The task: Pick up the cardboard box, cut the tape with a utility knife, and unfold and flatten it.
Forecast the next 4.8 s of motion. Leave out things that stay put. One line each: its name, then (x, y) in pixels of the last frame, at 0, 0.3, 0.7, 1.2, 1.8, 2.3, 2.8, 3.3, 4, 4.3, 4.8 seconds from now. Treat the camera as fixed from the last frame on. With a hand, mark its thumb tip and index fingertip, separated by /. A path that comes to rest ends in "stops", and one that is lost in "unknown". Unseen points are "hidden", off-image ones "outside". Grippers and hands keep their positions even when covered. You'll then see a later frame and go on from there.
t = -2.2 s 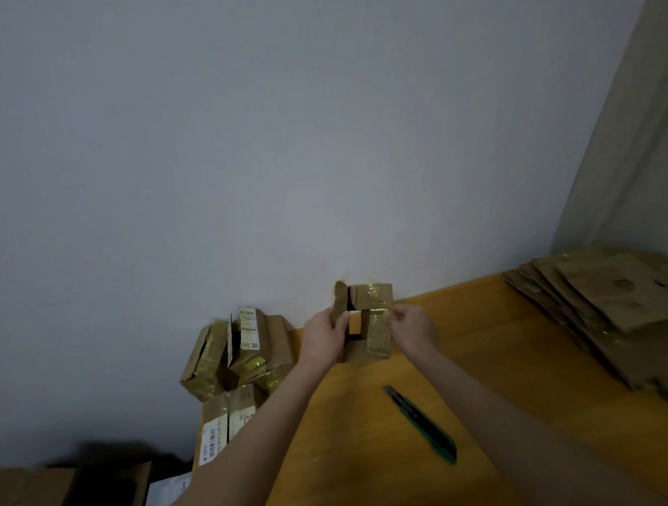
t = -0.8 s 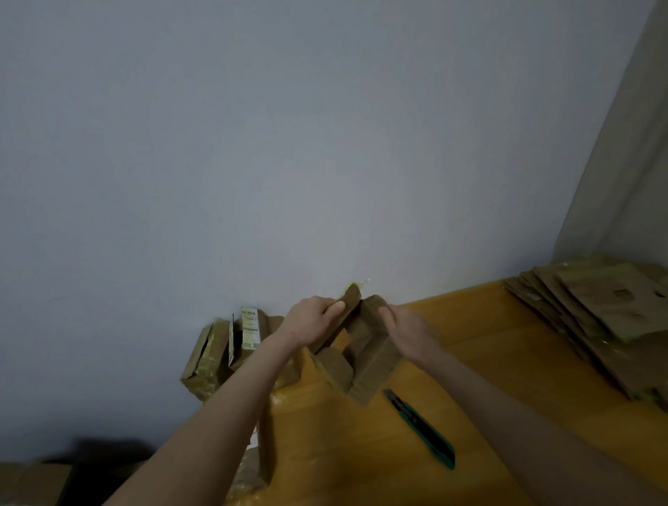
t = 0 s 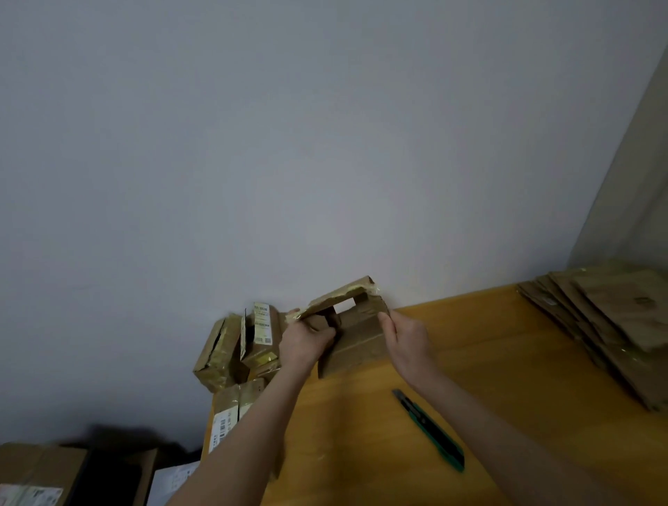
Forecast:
small brown cardboard box: (349, 327) (365, 317) (390, 318) (358, 319) (377, 322) (386, 325) (367, 318) (378, 343) (360, 423) (357, 418) (358, 416)
left hand: (331, 329)/(315, 334) (314, 317)/(326, 323) (331, 342)/(350, 309) (329, 314)/(328, 312) (344, 306)/(327, 288) (343, 290)/(347, 316) (315, 301)/(326, 310) (316, 310)/(342, 335) (334, 419)/(322, 420) (329, 421)/(305, 397) (357, 423)/(347, 395)
right hand: (381, 313)/(383, 337) (407, 310)/(402, 319) (403, 314)/(402, 307) (413, 296)/(402, 302) (405, 299)/(408, 315) (398, 304)/(406, 311) (416, 312)/(402, 323) (394, 356)/(399, 348) (382, 423)/(382, 402) (380, 416)/(376, 389) (359, 421)/(362, 388)

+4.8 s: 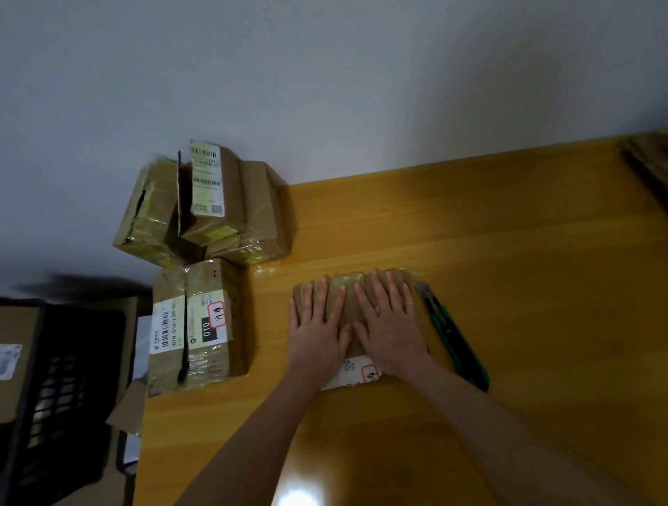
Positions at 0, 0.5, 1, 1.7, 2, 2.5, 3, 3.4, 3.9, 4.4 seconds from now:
small brown cardboard box: (352, 326) (355, 328) (354, 324) (350, 318) (365, 274) (564, 209) outside outside outside outside
left hand: (349, 322)/(339, 285) (348, 326)/(336, 285) (347, 334)/(330, 297) (316, 333)/(278, 302) (316, 275)/(304, 258) (549, 211)/(544, 215) outside outside outside (468, 235)/(456, 241)
right hand: (352, 318)/(360, 279) (352, 318)/(358, 279) (353, 320)/(361, 281) (378, 329)/(419, 284) (411, 286)/(430, 263) outside outside outside outside (425, 284)/(411, 276)

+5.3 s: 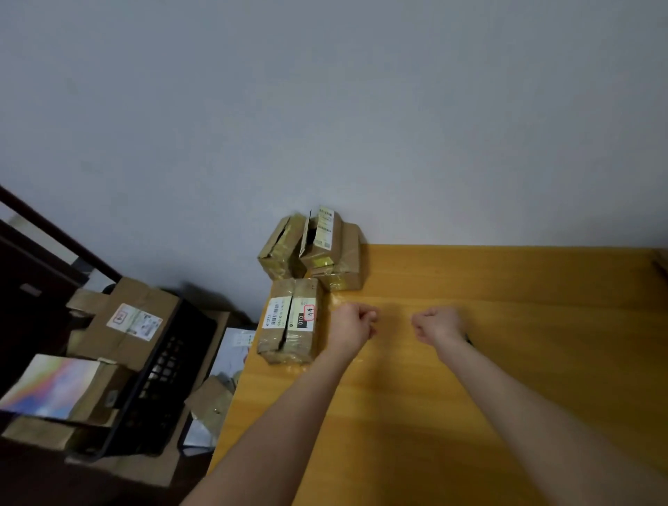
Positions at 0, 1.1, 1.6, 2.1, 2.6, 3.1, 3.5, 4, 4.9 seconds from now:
taped cardboard box with 010 label: (291, 320) (354, 331) (389, 303) (410, 291) (406, 323) (372, 326) (370, 329) (369, 331) (377, 344)
green and black utility knife: (482, 357) (482, 357) (482, 357) (482, 357) (473, 357) (448, 363) (444, 359) (448, 360) (434, 357)
left hand: (370, 315)/(375, 316) (347, 318)/(335, 304) (372, 256)/(365, 265) (389, 292)/(390, 261) (439, 346)/(401, 288) (384, 358)/(385, 294) (385, 358)/(381, 297) (385, 358)/(382, 299) (380, 329)/(355, 299)
right hand: (410, 316)/(412, 327) (389, 307)/(393, 320) (430, 281)/(418, 297) (426, 300)/(446, 292) (465, 360)/(489, 351) (437, 341)/(449, 329) (438, 348)/(435, 320) (439, 347)/(430, 324) (424, 337)/(427, 345)

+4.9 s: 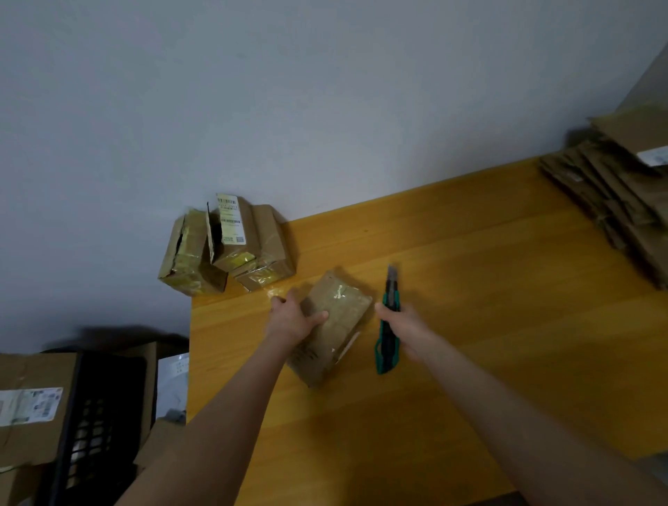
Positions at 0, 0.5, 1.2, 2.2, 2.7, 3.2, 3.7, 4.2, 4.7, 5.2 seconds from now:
taped cardboard box with 010 label: (329, 327) (328, 318) (335, 288) (335, 289) (339, 284) (329, 270) (325, 305) (325, 301) (325, 304) (331, 315)
green and black utility knife: (388, 321) (373, 311) (377, 292) (370, 321) (380, 335) (400, 291) (383, 294) (403, 316) (407, 328) (423, 319)
left hand: (328, 311)/(292, 288) (317, 300)/(304, 303) (327, 282)/(304, 265) (329, 282)/(303, 267) (331, 272)/(304, 260) (321, 277)/(321, 286) (337, 315)/(314, 273) (346, 331)/(335, 264) (349, 334)/(335, 268) (362, 311)/(318, 274)
right hand: (373, 306)/(378, 311) (365, 317)/(364, 299) (367, 287)/(371, 260) (359, 310)/(366, 295) (368, 331)/(381, 331) (396, 285)/(394, 292) (382, 291)/(382, 288) (399, 310)/(398, 292) (402, 327)/(395, 303) (416, 315)/(418, 295)

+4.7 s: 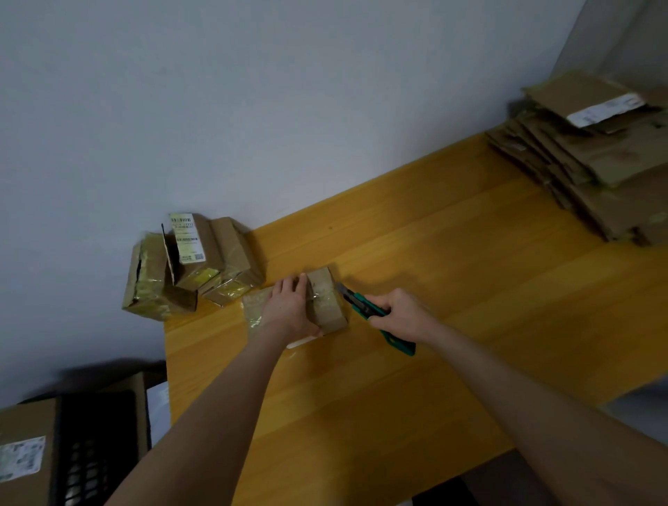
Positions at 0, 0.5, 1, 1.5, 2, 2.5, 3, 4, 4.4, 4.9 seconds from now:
taped cardboard box with 010 label: (295, 308) (302, 318) (312, 340) (313, 339) (308, 340) (313, 327) (308, 328) (299, 330) (302, 324) (301, 319)
green and black utility knife: (377, 318) (391, 307) (342, 281) (345, 308) stops
left hand: (323, 333)/(301, 270) (332, 308)/(285, 279) (313, 327)/(282, 297) (308, 330)/(269, 302) (290, 330)/(288, 310) (320, 336)/(278, 314) (302, 344)/(287, 337) (268, 337)/(272, 331) (281, 349)/(282, 339) (271, 321)/(274, 321)
right hand: (370, 318)/(362, 295) (383, 304)/(384, 284) (336, 293)/(351, 284) (322, 321)/(338, 326) (321, 321)/(335, 330) (326, 309)/(337, 322) (320, 334)/(330, 337) (318, 329)/(326, 328) (323, 320)/(329, 322) (324, 308)/(331, 321)

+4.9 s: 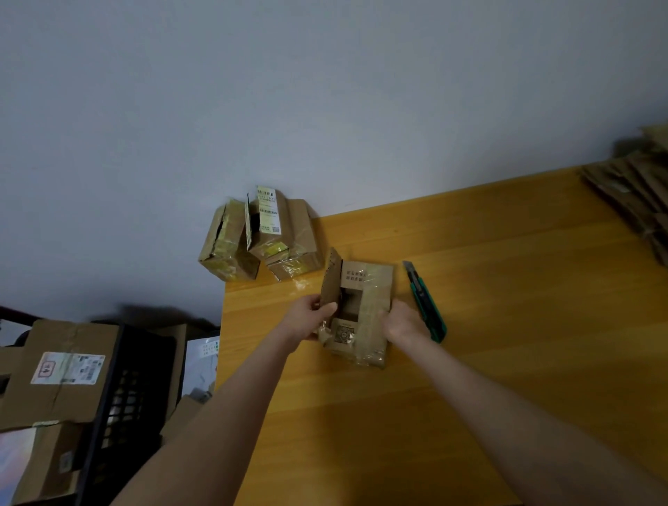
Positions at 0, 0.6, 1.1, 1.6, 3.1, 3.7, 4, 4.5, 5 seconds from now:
taped cardboard box with 010 label: (357, 310) (367, 267) (361, 279) (364, 286) (358, 294) (357, 290) (354, 286) (360, 279) (359, 276)
green and black utility knife: (425, 302) (425, 302) (425, 302) (426, 300) (451, 331) (440, 334) (433, 324) (442, 335) (418, 347)
left hand: (331, 304)/(332, 305) (331, 250)/(340, 258) (333, 249)/(336, 260) (345, 284)/(333, 241) (380, 304)/(377, 299) (369, 297)/(369, 299) (366, 293)/(368, 293) (356, 304)/(360, 279) (353, 292)/(321, 284)
right hand: (381, 305)/(384, 319) (400, 271)/(399, 278) (401, 268)/(422, 262) (419, 276)/(420, 269) (443, 333)/(436, 303) (434, 339)/(432, 310) (428, 334)/(425, 307) (438, 332)/(440, 314) (383, 267)/(401, 246)

